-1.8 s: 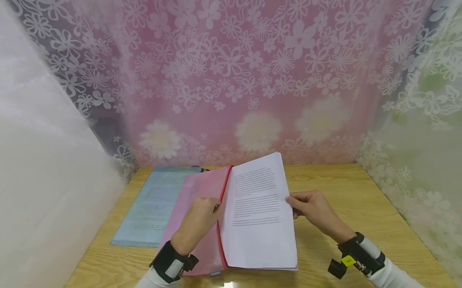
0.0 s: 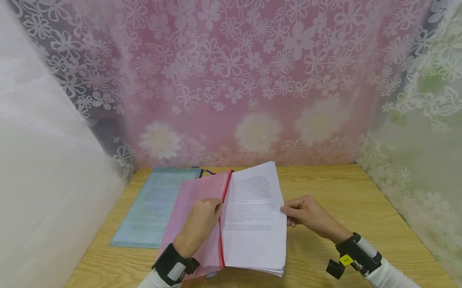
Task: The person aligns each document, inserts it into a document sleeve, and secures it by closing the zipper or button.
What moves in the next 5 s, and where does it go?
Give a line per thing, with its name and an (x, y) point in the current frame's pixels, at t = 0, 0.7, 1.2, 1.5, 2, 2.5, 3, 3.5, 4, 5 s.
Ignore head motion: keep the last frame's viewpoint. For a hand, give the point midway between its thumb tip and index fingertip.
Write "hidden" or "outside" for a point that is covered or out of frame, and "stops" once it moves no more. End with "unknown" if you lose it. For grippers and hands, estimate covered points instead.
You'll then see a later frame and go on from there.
stack of printed white paper: (251, 218) (251, 217) (250, 217) (249, 217) (248, 216) (246, 216) (245, 216) (244, 218) stops
pink document sleeve with red zipper: (196, 223) (202, 221) (202, 220) (202, 221) (201, 220) (201, 220) (201, 220) (201, 221) (204, 221) (206, 221)
left hand: (226, 206) (229, 208) (229, 209) (230, 209) (231, 207) (231, 207) (231, 207) (233, 208) (236, 209) (236, 210)
right hand: (282, 211) (279, 210) (276, 207) (274, 208) (270, 207) (267, 207) (263, 207) (260, 209) (258, 210) (248, 210)

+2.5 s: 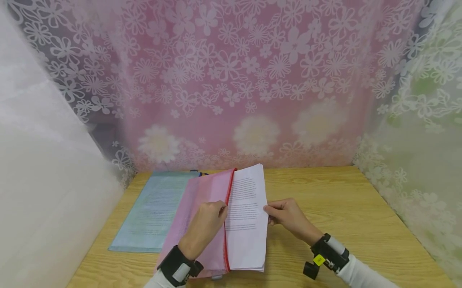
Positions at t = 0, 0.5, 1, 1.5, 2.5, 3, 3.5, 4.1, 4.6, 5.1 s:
stack of printed white paper: (245, 218) (244, 219) (243, 221) (243, 222) (240, 222) (238, 223) (237, 225) stops
pink document sleeve with red zipper: (199, 222) (199, 223) (200, 223) (203, 224) (204, 224) (204, 223) (207, 225) (210, 226) stops
left hand: (229, 209) (230, 210) (232, 211) (235, 212) (235, 213) (236, 213) (240, 213) (241, 214) stops
right hand: (265, 209) (262, 209) (258, 211) (256, 212) (247, 212) (243, 212) (240, 215) (241, 216) stops

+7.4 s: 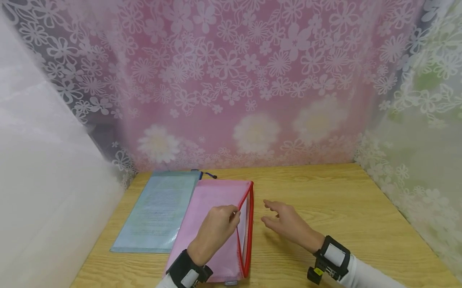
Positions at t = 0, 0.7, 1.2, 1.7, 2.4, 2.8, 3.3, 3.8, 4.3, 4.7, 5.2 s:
left hand: (243, 213) (243, 215) (244, 216) (243, 215) (242, 216) (242, 216) (241, 216) (240, 216) (240, 219) (243, 224) (247, 221)
right hand: (265, 209) (271, 196) (260, 186) (257, 181) (255, 186) (256, 184) (256, 187) (255, 185) (255, 187) (255, 185) (253, 184)

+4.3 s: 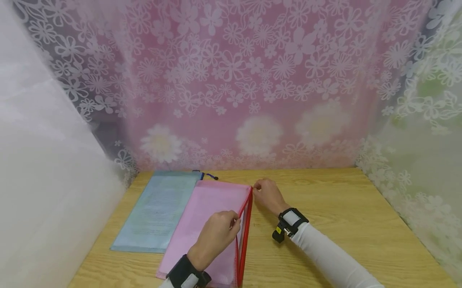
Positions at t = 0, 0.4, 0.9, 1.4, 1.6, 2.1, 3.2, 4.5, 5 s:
left hand: (242, 221) (245, 226) (249, 223) (248, 207) (247, 201) (241, 190) (248, 184) stops
right hand: (257, 189) (257, 187) (255, 186) (253, 186) (252, 186) (249, 186) stops

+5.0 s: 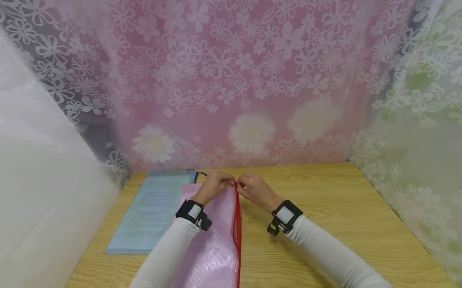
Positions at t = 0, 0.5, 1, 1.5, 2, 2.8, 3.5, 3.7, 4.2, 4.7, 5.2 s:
left hand: (239, 182) (237, 181) (236, 179) (235, 178) (233, 177) (234, 179) (232, 178) (232, 178) (230, 177) stops
right hand: (240, 185) (240, 189) (240, 193) (239, 196) (238, 202) (240, 206) (240, 211) (239, 212) (239, 215) stops

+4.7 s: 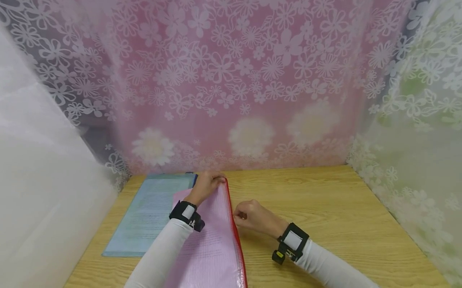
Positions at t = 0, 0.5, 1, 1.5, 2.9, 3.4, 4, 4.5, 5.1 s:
pink document sleeve with red zipper: (202, 238) (204, 240) (207, 242) (209, 243) (209, 241) stops
left hand: (230, 179) (227, 178) (225, 179) (223, 180) (217, 180) (216, 178) stops
right hand: (239, 218) (240, 220) (242, 220) (243, 220) (244, 224) (245, 226) (247, 226) (248, 227) (251, 232)

